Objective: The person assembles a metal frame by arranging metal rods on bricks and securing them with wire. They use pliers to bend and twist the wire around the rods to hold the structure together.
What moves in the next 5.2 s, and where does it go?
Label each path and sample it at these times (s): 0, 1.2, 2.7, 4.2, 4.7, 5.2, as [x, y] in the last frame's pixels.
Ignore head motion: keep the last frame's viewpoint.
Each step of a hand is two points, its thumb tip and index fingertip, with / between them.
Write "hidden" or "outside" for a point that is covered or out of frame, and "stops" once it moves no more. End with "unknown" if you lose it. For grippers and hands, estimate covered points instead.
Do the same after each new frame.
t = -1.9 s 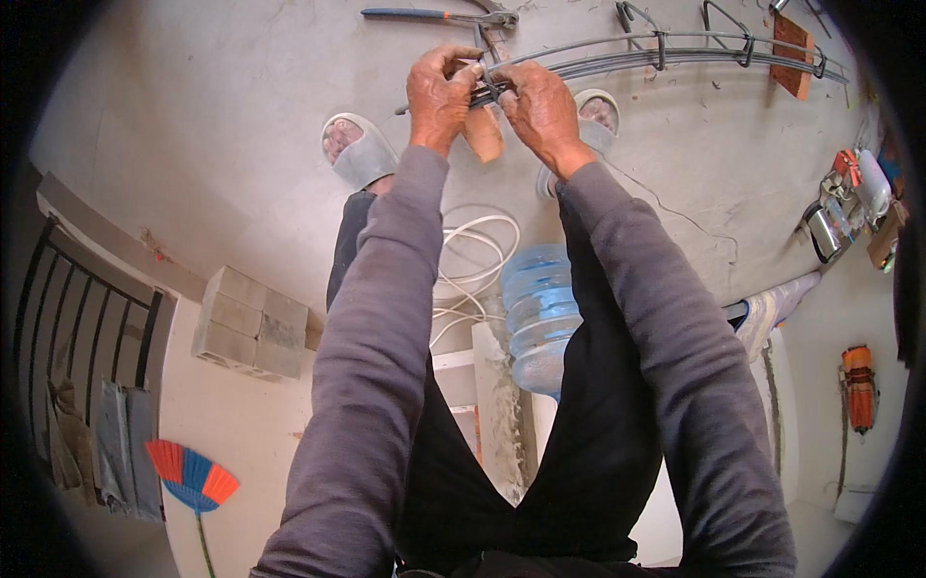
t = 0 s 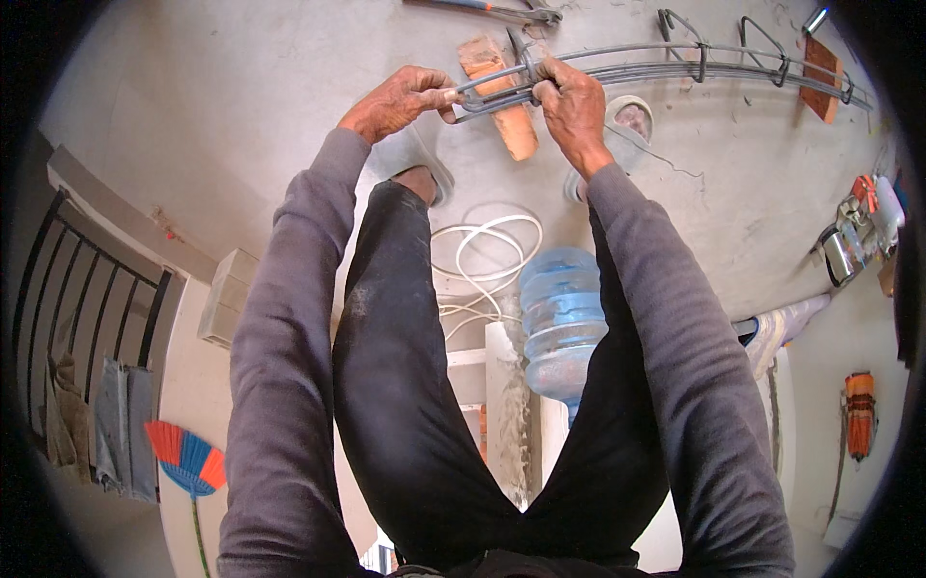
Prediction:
thin tie wire: [658, 156] [652, 138] [712, 140] [633, 18] [616, 7] hidden
left hand: [457, 102]/[458, 108] [454, 78]/[443, 76] [501, 54]/[498, 51] [513, 55]/[504, 59] [513, 60]/[508, 59] [516, 63]/[507, 62]
right hand: [543, 86]/[539, 81] [537, 83]/[531, 71] [536, 72]/[531, 68] [535, 49]/[529, 41] [528, 16]/[537, 22] [518, 22]/[519, 19]

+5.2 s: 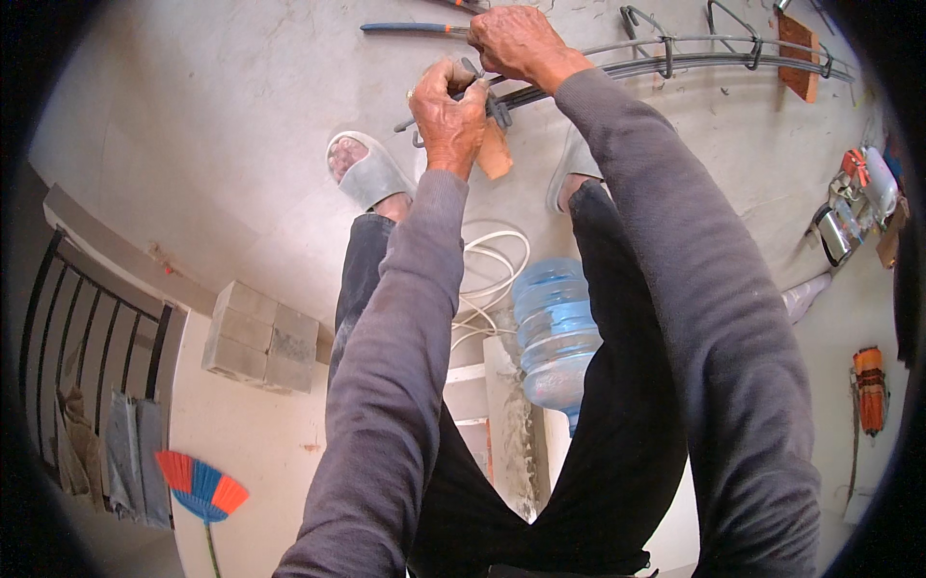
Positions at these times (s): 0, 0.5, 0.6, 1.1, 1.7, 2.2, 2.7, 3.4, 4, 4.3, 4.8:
right hand: [478, 40]/[479, 37] [497, 63]/[490, 58] [503, 65]/[488, 60] [552, 101]/[527, 77] [543, 120]/[522, 74] [557, 93]/[542, 76] [538, 127]/[524, 80] [530, 97]/[525, 82] [508, 98]/[515, 95] [502, 86]/[513, 84] [495, 95]/[504, 94]

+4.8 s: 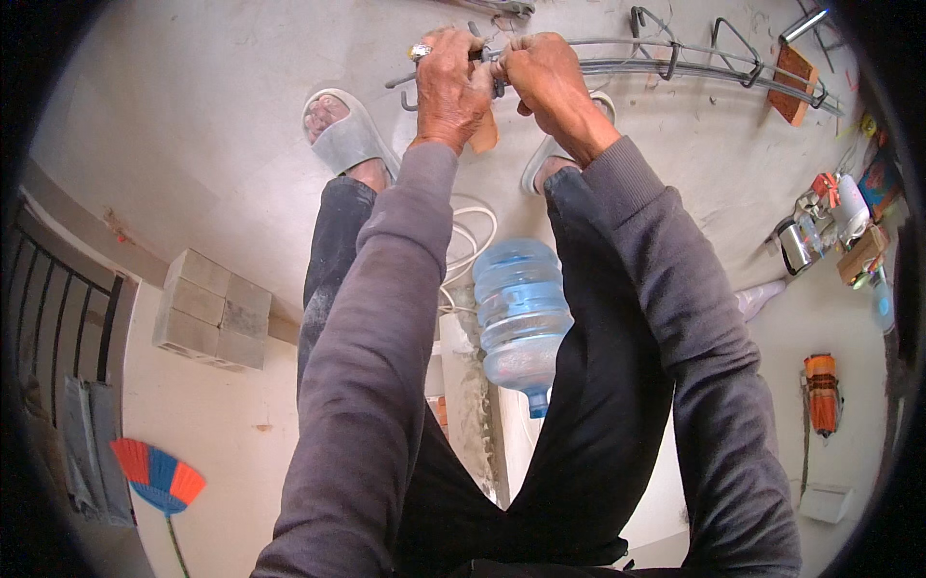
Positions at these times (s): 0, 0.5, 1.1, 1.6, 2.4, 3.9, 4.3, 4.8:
blue-handled pliers: [489, 4] [489, 4] [489, 4] [489, 4] [489, 4] outside [459, 4] outside
thin tie wire: hidden hidden [482, 31] [494, 48] hidden [541, 86] stops
left hand: [484, 62]/[477, 38] [496, 54]/[482, 45] [491, 54]/[478, 46] [490, 52]/[480, 44] [486, 44]/[476, 44] [436, 37]/[442, 24] [436, 4]/outside outside
right hand: [499, 68]/[507, 69] [485, 31]/[495, 27] outside [510, 57]/[525, 49] [488, 29]/[484, 43] outside [582, 110]/[580, 100] [589, 213]/[585, 205]

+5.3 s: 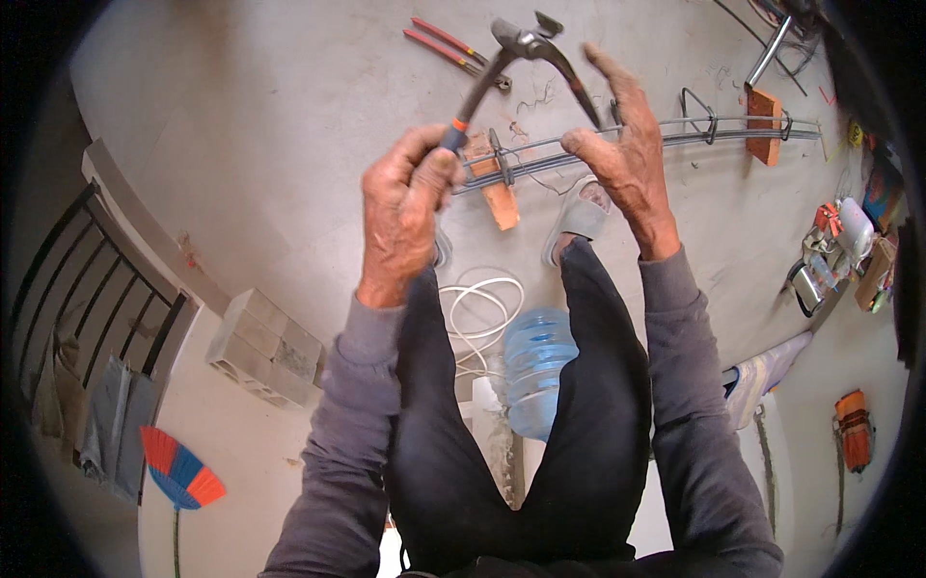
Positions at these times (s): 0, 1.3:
blue-handled pliers: [509, 69] [585, 126]
steel rod frame with stirrups: [668, 134] [601, 147]
left hand: [455, 148]/[459, 142] [509, 162]/[496, 143]
right hand: [582, 134]/[590, 67] [624, 131]/[614, 120]

